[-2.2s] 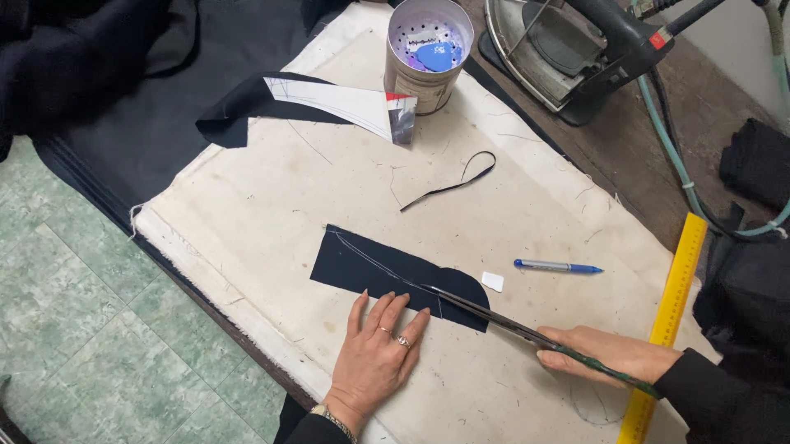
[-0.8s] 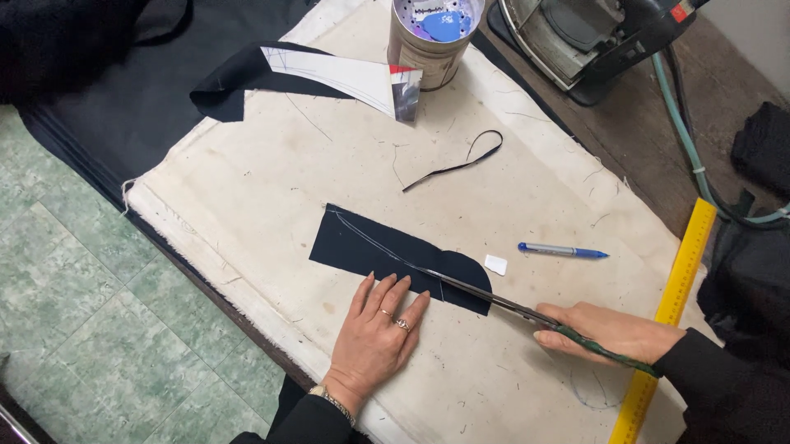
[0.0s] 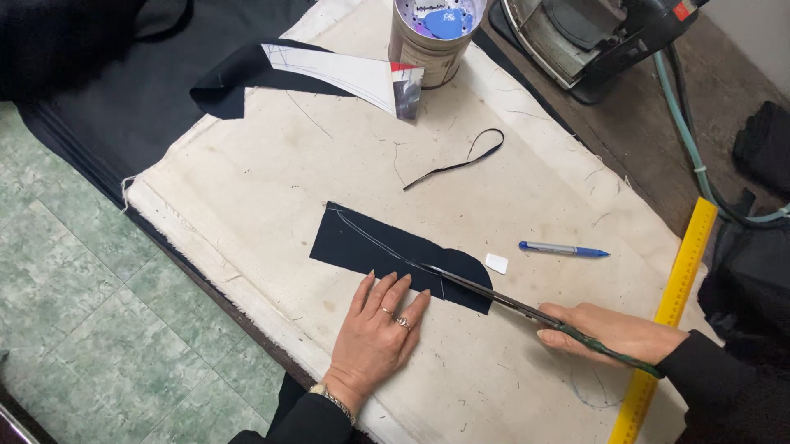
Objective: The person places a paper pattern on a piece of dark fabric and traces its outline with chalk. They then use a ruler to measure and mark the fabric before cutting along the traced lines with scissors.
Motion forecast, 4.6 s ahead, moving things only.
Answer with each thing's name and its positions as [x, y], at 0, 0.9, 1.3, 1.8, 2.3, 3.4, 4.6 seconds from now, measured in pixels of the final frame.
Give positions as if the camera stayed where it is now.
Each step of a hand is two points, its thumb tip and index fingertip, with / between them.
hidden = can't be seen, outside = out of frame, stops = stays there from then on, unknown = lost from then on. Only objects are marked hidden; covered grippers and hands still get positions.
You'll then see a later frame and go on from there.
large green-handled tailor's scissors: [538, 316] [539, 316] [538, 317] [537, 317] [538, 317] [535, 316] [563, 358]
left hand: [421, 317]/[429, 291] [427, 319]/[435, 285] [432, 321]/[436, 279] [416, 308]/[403, 265] [405, 297]/[384, 261] [339, 257]/[335, 219] [334, 250]/[331, 214]
right hand: [539, 337]/[556, 343] [538, 340]/[554, 341] [537, 340]/[556, 342] [536, 341]/[557, 343] [537, 342]/[555, 341] [535, 340]/[552, 341] [568, 396]/[572, 385]

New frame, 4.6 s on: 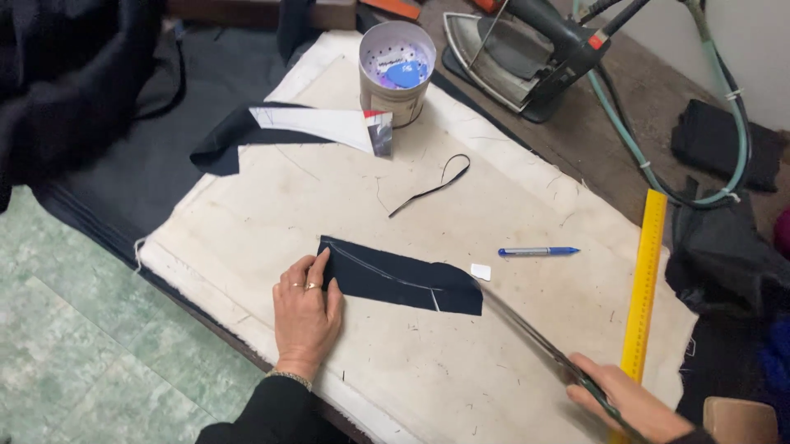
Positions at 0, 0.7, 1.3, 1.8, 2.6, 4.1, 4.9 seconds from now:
large green-handled tailor's scissors: [555, 354] [570, 346] [572, 343] [572, 343] [572, 343] [572, 343] [570, 329]
yellow ruler: [638, 316] [638, 316] [638, 316] [638, 316] [623, 296] [273, 337] [207, 305]
dark chalk-marked fabric piece with rounded end: [397, 279] [396, 273] [385, 271] [399, 264] [384, 242] stops
left hand: [332, 283]/[325, 251] [328, 260]/[305, 236] [333, 255]/[310, 253] [366, 205]/[371, 189] [335, 224]/[347, 215] [306, 328]/[304, 309] [292, 310]/[292, 305]
right hand: [565, 390]/[568, 379] [548, 378]/[584, 359] [452, 302]/[462, 302] [567, 361]/[578, 356] [603, 369]/[605, 375] [481, 274]/[494, 273] [549, 337]/[572, 318]

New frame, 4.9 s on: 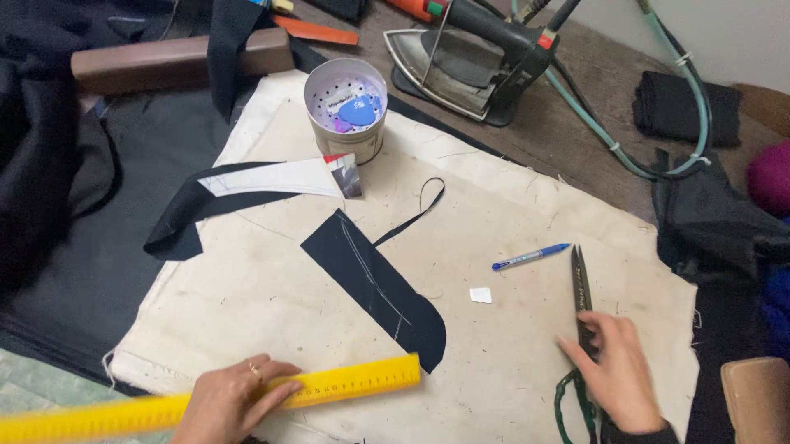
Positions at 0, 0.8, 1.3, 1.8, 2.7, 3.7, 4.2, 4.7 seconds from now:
large green-handled tailor's scissors: [584, 335] [594, 370] [489, 420] [479, 396] [481, 392] [465, 388] [459, 388] [449, 383]
yellow ruler: [204, 407] [242, 330] stops
left hand: [297, 388]/[296, 380] [372, 338]/[387, 326] [377, 323]/[383, 318] [371, 336]/[387, 320] [379, 314]/[363, 255] [380, 313]/[354, 252] stops
right hand: [564, 344]/[581, 319] [576, 409]/[585, 388] [519, 439]/outside [477, 418]/[486, 426] [479, 409]/[492, 425] [455, 402]/[475, 419] [450, 402]/[469, 419] [436, 394]/[454, 411]

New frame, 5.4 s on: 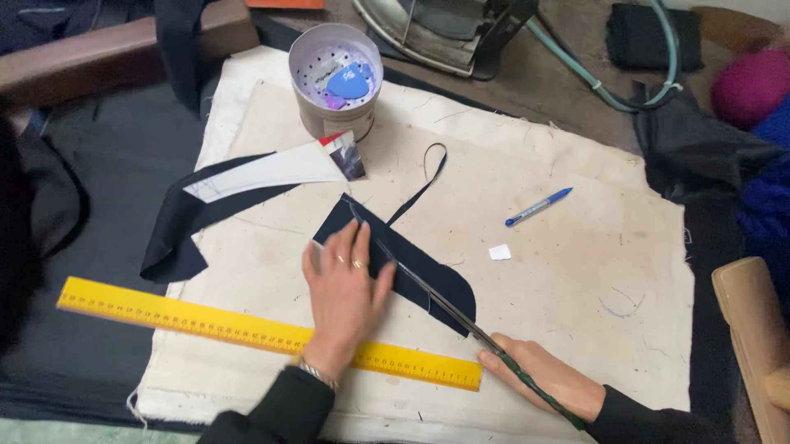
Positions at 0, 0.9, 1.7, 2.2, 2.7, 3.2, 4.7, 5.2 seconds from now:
large green-handled tailor's scissors: [489, 343] [478, 337] [464, 326] [461, 327] [441, 313] [437, 314] [397, 313] [370, 306]
tapered dark fabric cutout: hidden hidden hidden hidden hidden hidden [364, 260] [347, 251]
left hand: [393, 264]/[366, 225] [351, 255]/[346, 224] [354, 256]/[342, 217] [353, 256]/[342, 218] [351, 255]/[338, 216] [351, 255]/[339, 215] [328, 224]/[334, 191] [327, 225]/[332, 192]
right hand: [478, 354]/[496, 369] [460, 342]/[480, 360] [458, 341]/[454, 354] [455, 342]/[462, 367] [434, 325]/[445, 350] [429, 328]/[451, 352] [380, 320]/[394, 354] [350, 309]/[369, 349]

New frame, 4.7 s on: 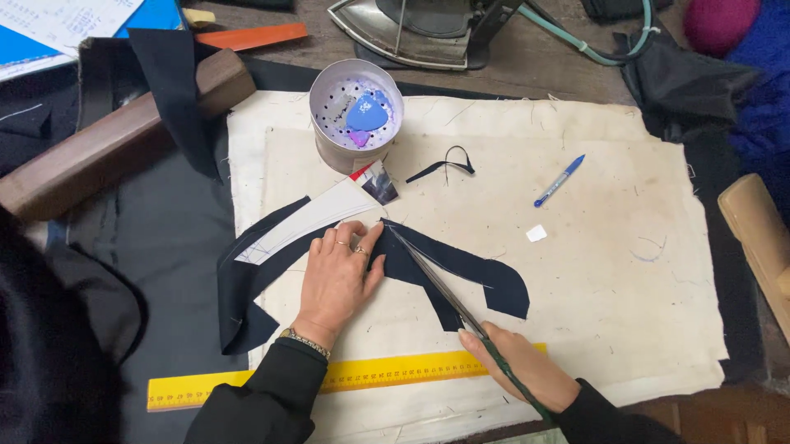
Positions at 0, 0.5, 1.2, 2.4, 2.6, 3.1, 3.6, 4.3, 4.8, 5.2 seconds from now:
large green-handled tailor's scissors: [469, 321] [445, 322] [447, 331] [448, 330] [446, 329] [444, 328] [460, 331] [477, 326] [472, 339] [473, 326]
yellow ruler: [352, 374] [352, 374] [352, 374] [352, 374] [352, 374] [352, 374] [352, 374] [352, 374] [352, 374] [350, 396]
tapered dark fabric cutout: [426, 281] [408, 277] [412, 273] [411, 277] [410, 276] [408, 275] [401, 273] [403, 279] [386, 311] [386, 303]
left hand: [382, 256]/[378, 223] [381, 257]/[376, 224] [384, 236]/[384, 234] [387, 236]/[390, 239] [385, 236]/[387, 237] [386, 239]/[386, 236] [385, 246]/[386, 234] [382, 239]/[372, 270] [371, 296]/[363, 282] [343, 411]/[343, 365]
right hand: [459, 332]/[477, 357] [429, 330]/[455, 361] [437, 346]/[454, 371] [441, 345]/[450, 370] [437, 344]/[447, 368] [436, 345]/[448, 370] [456, 353]/[469, 375] [474, 340]/[486, 358] [470, 352]/[467, 364] [466, 337]/[475, 357]

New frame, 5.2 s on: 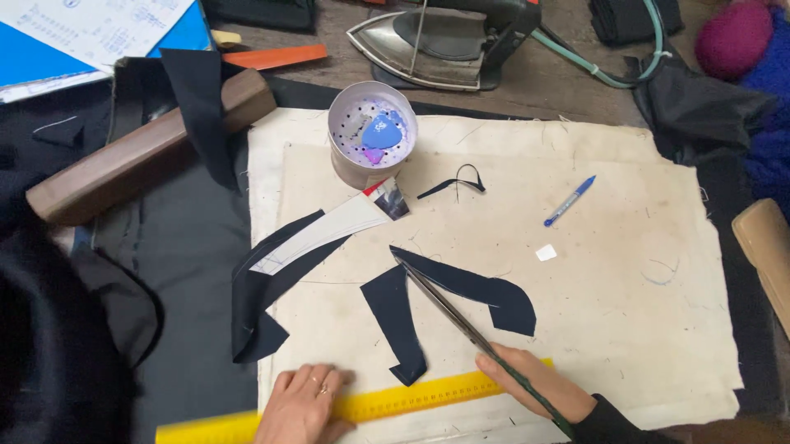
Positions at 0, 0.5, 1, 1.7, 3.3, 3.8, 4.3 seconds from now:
large green-handled tailor's scissors: [484, 345] [485, 338] [490, 341] [483, 357] [471, 368] [610, 306] [637, 289]
yellow ruler: [358, 411] [337, 434] [300, 438] [226, 371] [226, 363] [318, 422] [400, 400]
left hand: [351, 426]/[352, 379] [381, 438]/[377, 398] outside/[243, 431] [188, 390]/[193, 352] [184, 381]/[194, 353] [336, 415]/[349, 393] [449, 219]/[454, 187]
right hand: [476, 357]/[485, 377] [476, 351]/[481, 369] [483, 353]/[488, 370] [480, 366]/[488, 388] [459, 366]/[481, 406] [589, 321]/[610, 331] [623, 318]/[650, 301]

